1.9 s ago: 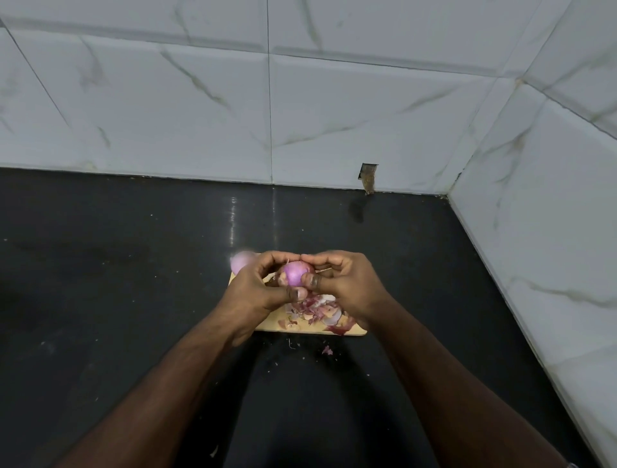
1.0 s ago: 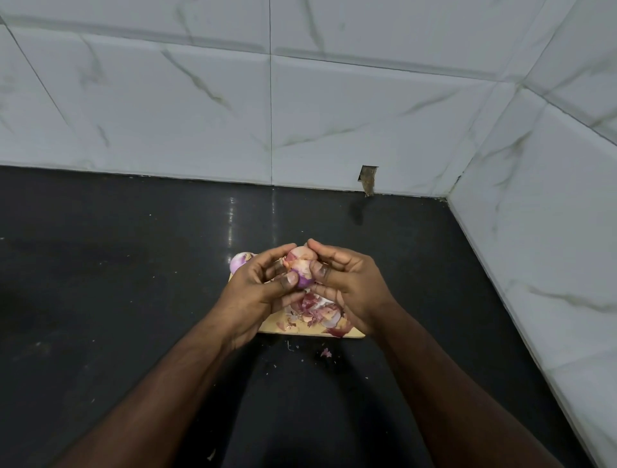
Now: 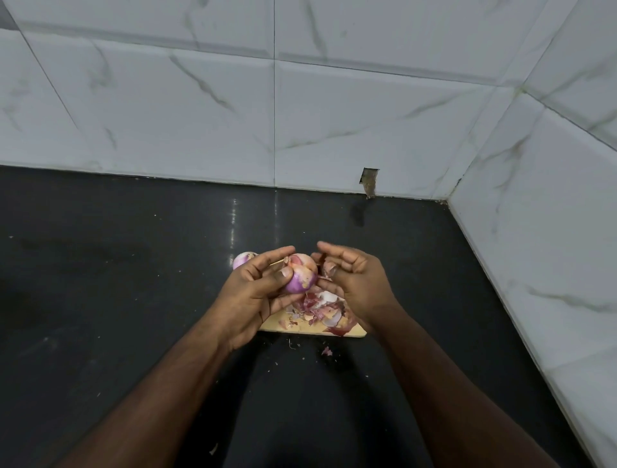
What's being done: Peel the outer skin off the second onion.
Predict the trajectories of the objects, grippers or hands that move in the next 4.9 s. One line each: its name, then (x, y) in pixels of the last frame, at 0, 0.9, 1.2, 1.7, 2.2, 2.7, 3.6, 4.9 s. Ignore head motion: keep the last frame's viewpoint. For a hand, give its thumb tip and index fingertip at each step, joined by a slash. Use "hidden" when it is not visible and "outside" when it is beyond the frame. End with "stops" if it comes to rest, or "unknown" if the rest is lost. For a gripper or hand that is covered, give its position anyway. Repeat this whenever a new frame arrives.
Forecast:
small red onion: (300, 273) (305, 275) (300, 277) (303, 283) (300, 284) (303, 288) (292, 279) (293, 275)
left hand: (290, 273)/(296, 252) (298, 280)/(302, 255) (296, 281)/(303, 258) (297, 284)/(304, 261) (296, 275)/(303, 267) (307, 304)/(310, 267) (305, 289)/(298, 262) (288, 257)/(298, 264)
right hand: (326, 267)/(317, 249) (326, 255)/(313, 251) (305, 272)/(299, 255) (311, 263)/(305, 265) (306, 278)/(300, 263) (311, 270)/(311, 267) (313, 279)/(309, 270) (301, 272)/(302, 250)

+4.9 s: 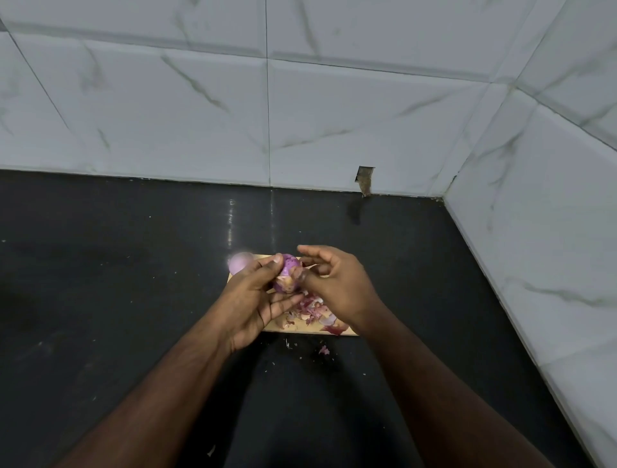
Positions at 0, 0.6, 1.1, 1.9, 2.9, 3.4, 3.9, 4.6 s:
small red onion: (288, 274) (289, 274) (285, 274) (289, 275) (299, 276) stops
left hand: (283, 257)/(294, 264) (284, 256)/(299, 267) (278, 252)/(299, 273) (288, 270)/(295, 253) (305, 301)/(304, 258) (302, 306)/(304, 264) (298, 300)/(307, 256) (302, 299)/(305, 256)
right hand: (296, 271)/(297, 249) (308, 267)/(305, 250) (322, 273)/(310, 265) (300, 270)/(298, 242) (302, 282)/(300, 260) (312, 283)/(304, 267) (310, 274)/(307, 256) (303, 283)/(305, 260)

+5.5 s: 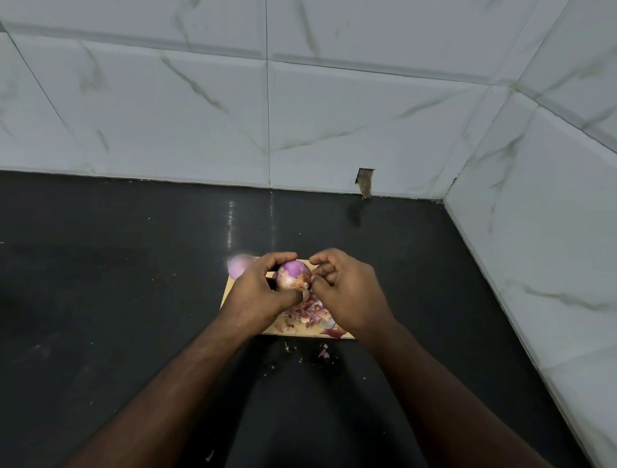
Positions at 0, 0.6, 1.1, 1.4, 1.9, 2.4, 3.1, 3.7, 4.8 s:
small red onion: (294, 277) (293, 280) (292, 282) (294, 282) (291, 283) (283, 283) (285, 289) (284, 287) (288, 290)
left hand: (304, 294)/(297, 254) (305, 290)/(295, 262) (300, 290)/(296, 262) (303, 293)/(298, 262) (287, 286)/(295, 262) (276, 281)/(287, 265) (286, 266)/(298, 277) (288, 264)/(301, 277) (292, 266)/(302, 282)
right hand: (315, 276)/(310, 259) (315, 280)/(309, 259) (326, 268)/(315, 253) (314, 275)/(308, 254) (324, 272)/(318, 255) (332, 266)/(327, 253) (296, 297)/(291, 266) (299, 296)/(296, 267) (297, 298)/(296, 272)

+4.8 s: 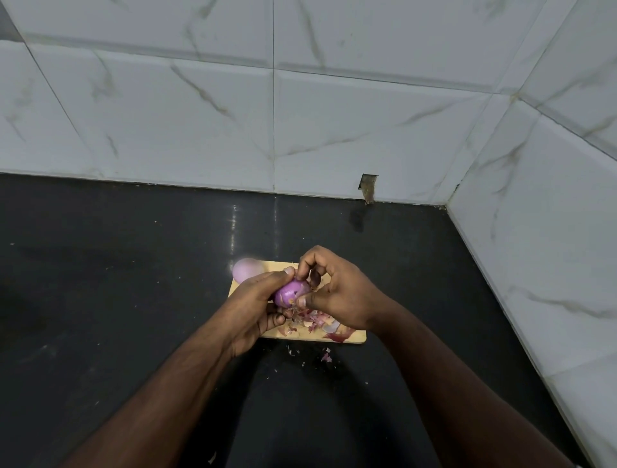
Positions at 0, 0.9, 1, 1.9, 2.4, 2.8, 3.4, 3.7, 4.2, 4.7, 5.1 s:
small red onion: (292, 293) (288, 290) (290, 291) (281, 282) (281, 280) (287, 287) (294, 289) (293, 283) (288, 285) (288, 288) (290, 290)
left hand: (295, 270)/(305, 285) (294, 268)/(304, 283) (293, 268)/(303, 282) (274, 266)/(287, 279) (288, 273)/(292, 270) (287, 312)/(297, 271) (288, 291)/(296, 266) (286, 285)/(294, 262) (283, 264)/(297, 275) (289, 262)/(300, 279) (292, 263)/(300, 281)
right hand: (300, 301)/(300, 276) (304, 296)/(307, 276) (308, 291)/(311, 271) (322, 289)/(313, 280) (316, 286)/(305, 276) (308, 276)/(310, 256) (298, 300)/(300, 267) (309, 280)/(306, 259) (303, 295)/(297, 261) (303, 296)/(298, 272) (303, 298)/(299, 275)

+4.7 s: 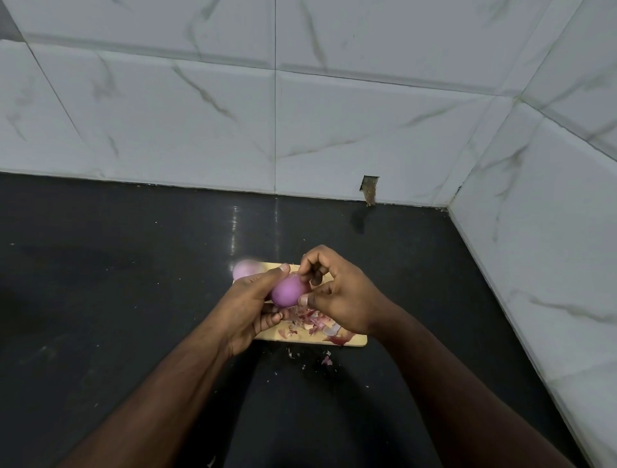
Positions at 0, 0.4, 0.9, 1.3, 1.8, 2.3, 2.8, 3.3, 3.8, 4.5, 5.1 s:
left hand: (291, 265)/(301, 282) (293, 265)/(301, 284) (295, 267)/(300, 286) (294, 267)/(298, 288) (293, 267)/(297, 288) (294, 269)/(298, 290) (291, 268)/(292, 288) (280, 272)/(288, 285) (287, 309)/(297, 275) (288, 307)/(299, 273) (301, 314)/(300, 269)
right hand: (304, 299)/(299, 274) (304, 301)/(300, 278) (304, 304)/(302, 281) (302, 305)/(303, 281) (302, 305)/(303, 280) (304, 307)/(305, 285) (306, 300)/(305, 284) (324, 304)/(315, 294) (300, 308)/(300, 260) (297, 308)/(298, 262) (299, 289)/(300, 261)

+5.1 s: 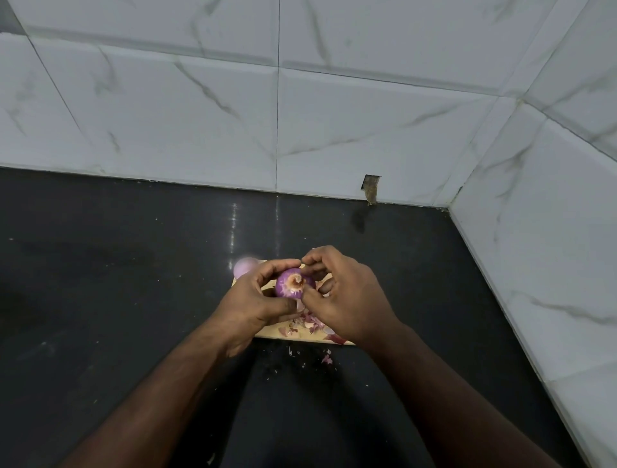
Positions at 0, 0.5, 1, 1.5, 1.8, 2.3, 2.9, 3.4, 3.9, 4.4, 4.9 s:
left hand: (302, 312)/(302, 267) (303, 309)/(309, 263) (307, 316)/(308, 263) (300, 307)/(303, 266) (303, 307)/(302, 266) (287, 288)/(294, 262) (287, 274)/(303, 273) (290, 267)/(303, 267) (291, 270)/(303, 270) (295, 270)/(304, 271) (295, 265)/(303, 264)
right hand: (300, 287)/(302, 259) (309, 280)/(305, 258) (322, 271)/(324, 255) (320, 271)/(317, 258) (300, 281)/(303, 254) (327, 283)/(319, 268) (294, 302)/(298, 270) (298, 295)/(305, 267) (303, 297)/(305, 276) (306, 297)/(307, 281) (304, 294)/(312, 274)

